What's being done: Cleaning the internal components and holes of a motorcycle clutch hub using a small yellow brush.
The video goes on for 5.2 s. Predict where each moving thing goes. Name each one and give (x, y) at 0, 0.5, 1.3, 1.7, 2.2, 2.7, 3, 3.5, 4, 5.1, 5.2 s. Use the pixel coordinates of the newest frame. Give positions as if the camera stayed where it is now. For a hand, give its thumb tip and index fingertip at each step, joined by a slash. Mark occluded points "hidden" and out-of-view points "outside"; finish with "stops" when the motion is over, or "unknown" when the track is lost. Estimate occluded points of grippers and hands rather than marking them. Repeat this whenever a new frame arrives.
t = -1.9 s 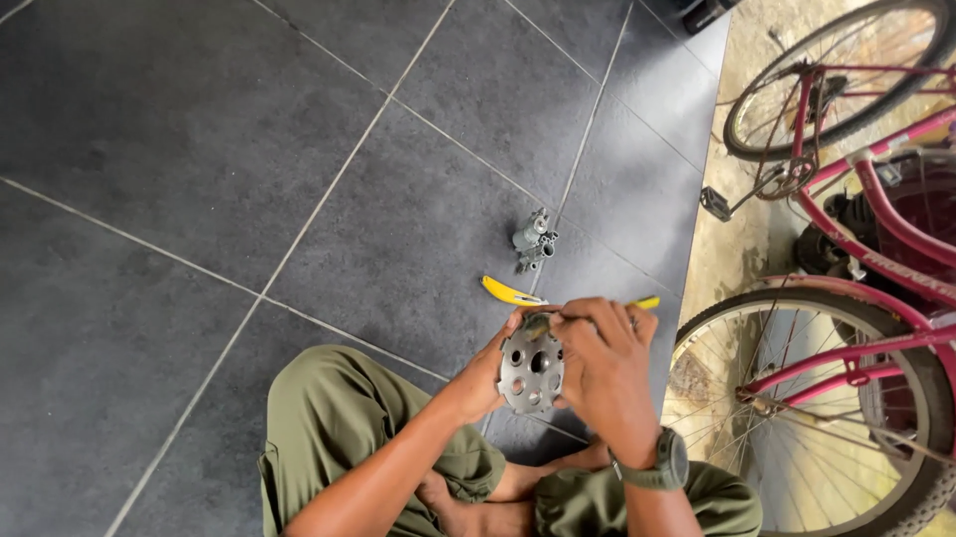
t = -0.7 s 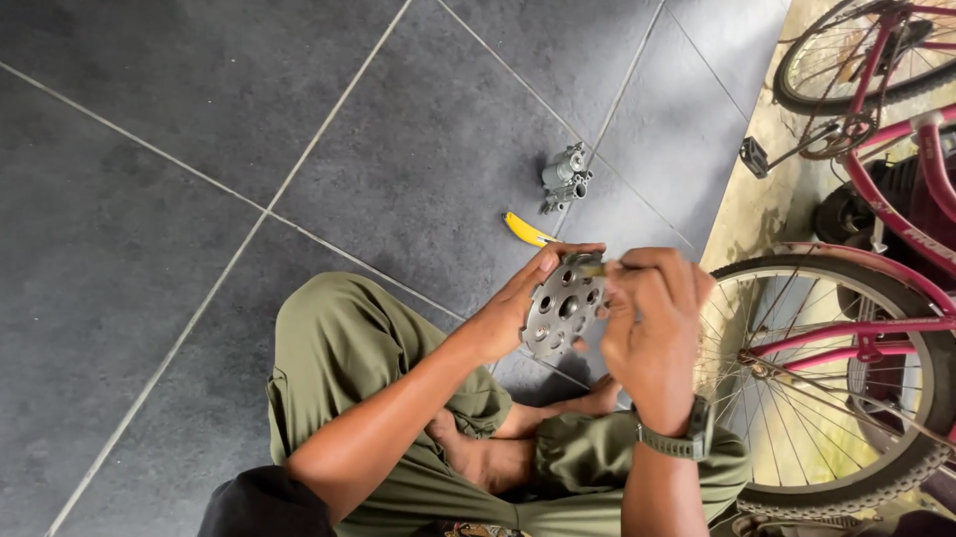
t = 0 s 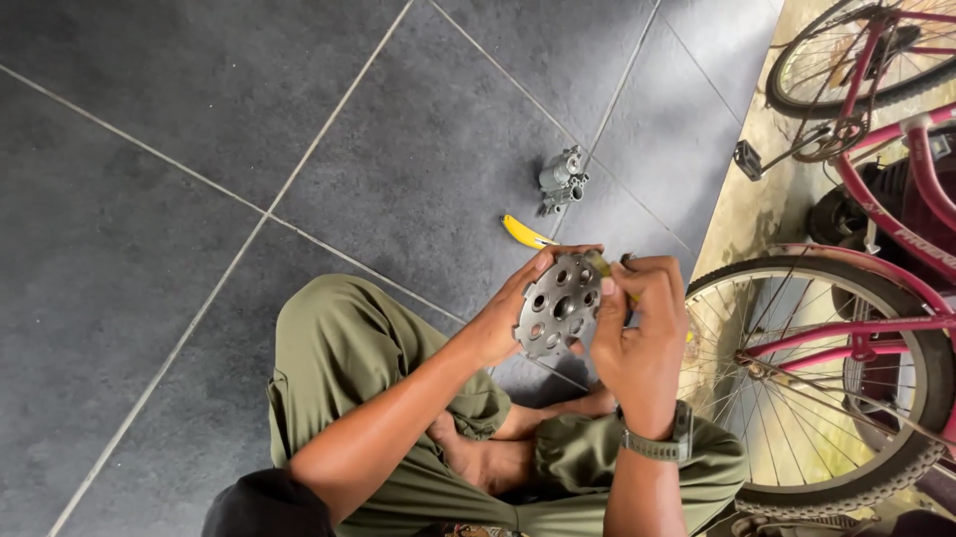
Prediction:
round metal clutch hub: (562, 306) (554, 302) (549, 295) (550, 304) (551, 307) (551, 314) (545, 314) (545, 310) (541, 310) (540, 320) (540, 322)
small yellow brush: (627, 294) (602, 309) (585, 305) (621, 296) (620, 293) (613, 296) (607, 299) (611, 307) stops
left hand: (549, 252)/(591, 245) (540, 254)/(581, 249) (546, 254)/(578, 250) (535, 251)/(578, 251) (535, 253)/(577, 260) (540, 263)/(583, 262) (538, 260)/(576, 260) (535, 259)/(577, 261) (529, 259)/(579, 255) (540, 278)/(584, 268) (543, 285)/(580, 268)
right hand: (615, 275)/(611, 290) (586, 294)/(575, 303) (568, 287)/(567, 302) (603, 272)/(598, 284) (590, 279)/(592, 291) (588, 276)/(582, 290) (580, 281)/(575, 293) (581, 308)/(591, 307) stops

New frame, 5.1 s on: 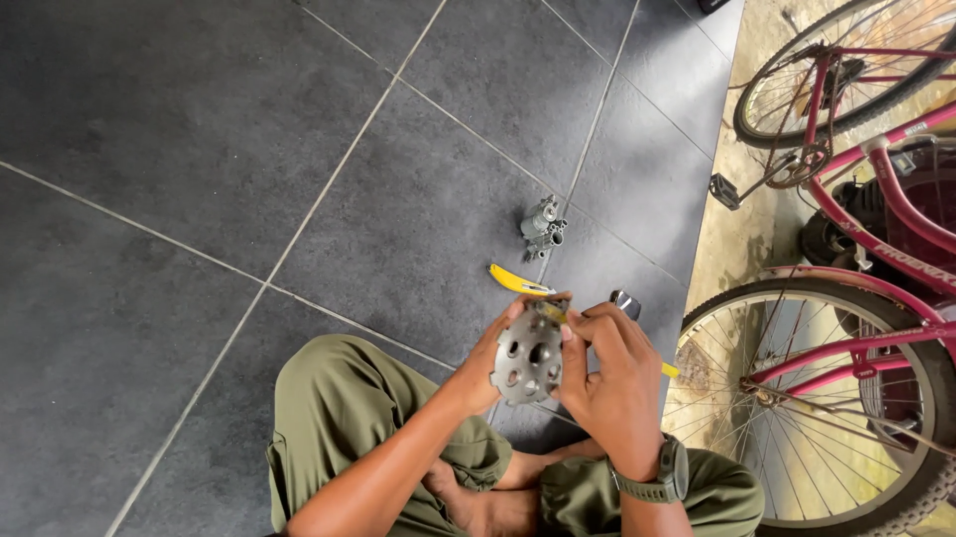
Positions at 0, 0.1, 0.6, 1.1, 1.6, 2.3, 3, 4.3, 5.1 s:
round metal clutch hub: (532, 354) (533, 356) (527, 335) (522, 325) (523, 329) (532, 345) (538, 354) stops
small yellow brush: (597, 333) (597, 336) (638, 343) (601, 339) (567, 333) (592, 320) (596, 316) (615, 319) (604, 329)
left hand: (527, 314)/(569, 302) (531, 320)/(566, 302) (488, 273)/(557, 272) (505, 294)/(551, 272) (517, 301)/(547, 277) (519, 307)/(552, 290) (521, 326)/(554, 305) (558, 373)/(560, 329) (535, 339)/(557, 305)
right hand: (564, 339)/(574, 339) (567, 342)/(577, 340) (619, 326)/(626, 325) (580, 322)/(577, 322) (547, 316)/(540, 327) (555, 316)/(560, 326) (554, 313)/(558, 328) (582, 311)/(588, 328) (571, 322)/(575, 338)

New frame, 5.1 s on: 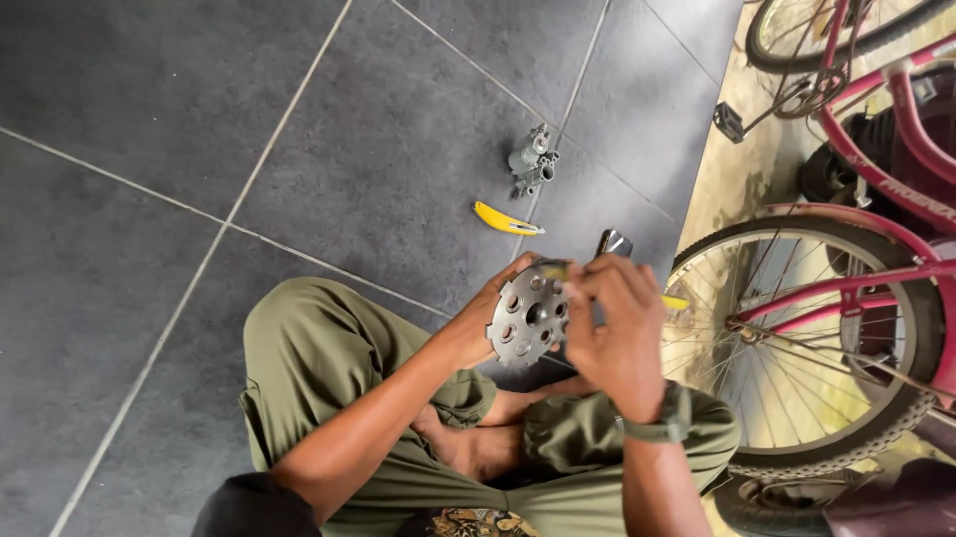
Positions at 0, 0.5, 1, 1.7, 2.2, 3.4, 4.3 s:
round metal clutch hub: (530, 313) (519, 302) (504, 284) (499, 271) (494, 271) (495, 275) (487, 282)
small yellow brush: (605, 286) (678, 301) (608, 322) (587, 344) (557, 340) (561, 335) (550, 352)
left hand: (528, 295)/(553, 257) (492, 223)/(570, 268) (480, 227)/(546, 235) (469, 216)/(536, 220) (490, 255)/(526, 224) (497, 268)/(532, 234) (472, 268)/(527, 236)
right hand: (569, 279)/(573, 296) (669, 295)/(669, 301) (593, 317)/(604, 317) (567, 322)/(571, 323) (536, 321)/(536, 335) (539, 326)/(538, 332) (522, 337)/(523, 351)

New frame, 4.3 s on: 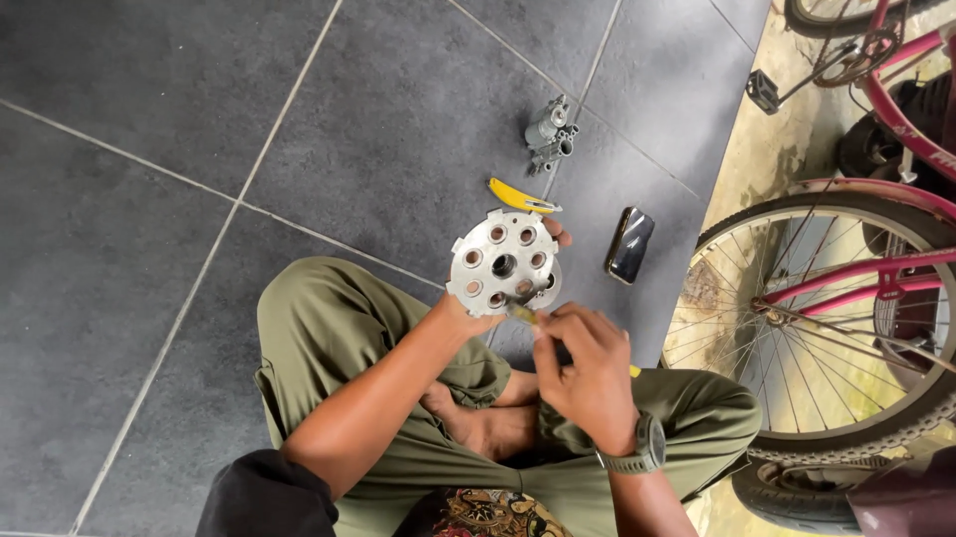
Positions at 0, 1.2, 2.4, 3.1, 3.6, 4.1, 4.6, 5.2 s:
round metal clutch hub: (503, 264) (503, 264) (520, 269) (526, 269) (521, 273) (518, 271) (513, 268) (499, 261)
small yellow brush: (568, 337) (578, 323) (547, 342) (544, 333) (540, 339) (539, 340) (548, 345) (603, 348)
left hand: (488, 249)/(546, 217) (485, 266)/(553, 217) (512, 248)/(554, 240) (530, 257)/(558, 243) (514, 252)/(555, 247) (520, 252)/(549, 236) (494, 233)/(542, 231) (502, 234)/(547, 215)
right hand: (539, 321)/(540, 335) (560, 305)/(559, 330) (523, 331)/(517, 336) (519, 320)/(516, 329) (513, 330)/(514, 337) (516, 326)/(516, 340) (529, 331)/(522, 339) (586, 347)/(599, 340)

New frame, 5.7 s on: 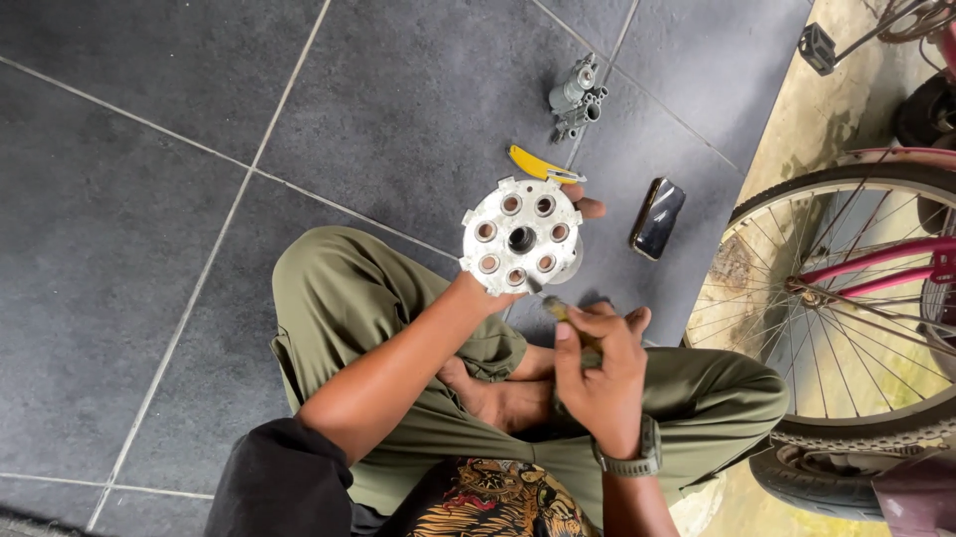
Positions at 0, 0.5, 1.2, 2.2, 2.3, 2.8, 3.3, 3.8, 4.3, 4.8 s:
round metal clutch hub: (520, 237) (517, 238) (518, 240) (518, 242) (518, 243) (524, 247) (535, 249) (548, 264) (551, 265) (558, 274)
small yellow brush: (587, 336) (586, 322) (598, 311) (634, 313) (632, 314) (622, 313) (614, 309) (622, 299) (592, 295) (620, 279)
left hand: (532, 209)/(578, 193) (521, 214)/(571, 192) (523, 218)/(573, 194) (519, 229)/(577, 194) (523, 228)/(580, 194) (530, 239)/(583, 194) (535, 223)/(573, 196) (537, 230)/(579, 218) (579, 276)/(580, 226) (577, 248)/(596, 254)
right hand: (558, 328)/(570, 325) (561, 298)/(556, 312) (573, 294)/(575, 311) (626, 289)/(623, 294) (623, 291)/(622, 296) (612, 294)/(612, 292) (603, 296)/(602, 293) (612, 284)/(612, 280) (574, 277)/(571, 281) (594, 264)/(586, 267)

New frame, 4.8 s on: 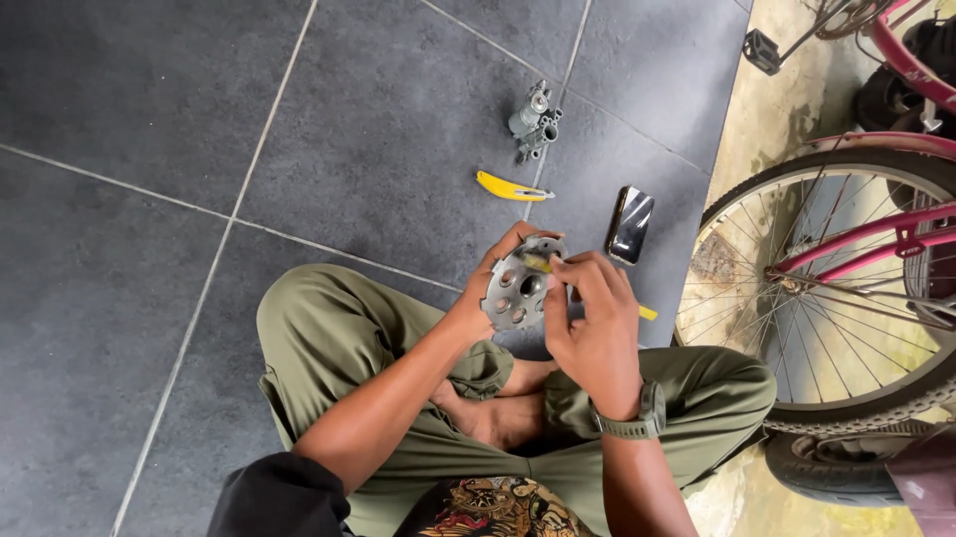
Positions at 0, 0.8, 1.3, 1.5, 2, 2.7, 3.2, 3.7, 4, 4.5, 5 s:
small yellow brush: (581, 282) (604, 278) (576, 282) (598, 277) (589, 279) (598, 280) (609, 280) (582, 286) (587, 289) (601, 285) (607, 271)
left hand: (540, 258)/(560, 262) (545, 271)/(549, 267) (547, 268)/(544, 270) (541, 262)/(541, 267) (546, 258)/(548, 263) (547, 266)/(547, 265) (545, 275)/(546, 272) (552, 279)/(554, 265) (554, 278)/(550, 262) (538, 260)/(556, 244) (554, 269)/(565, 259)
right hand: (556, 271)/(548, 274) (575, 271)/(572, 278) (550, 278)/(543, 285) (573, 268)/(568, 272) (568, 268)/(561, 275) (576, 271)/(567, 280) (585, 266)/(575, 276) (558, 277)/(547, 284) (564, 275)/(554, 283) (581, 270)/(571, 280) (588, 255)/(574, 269)

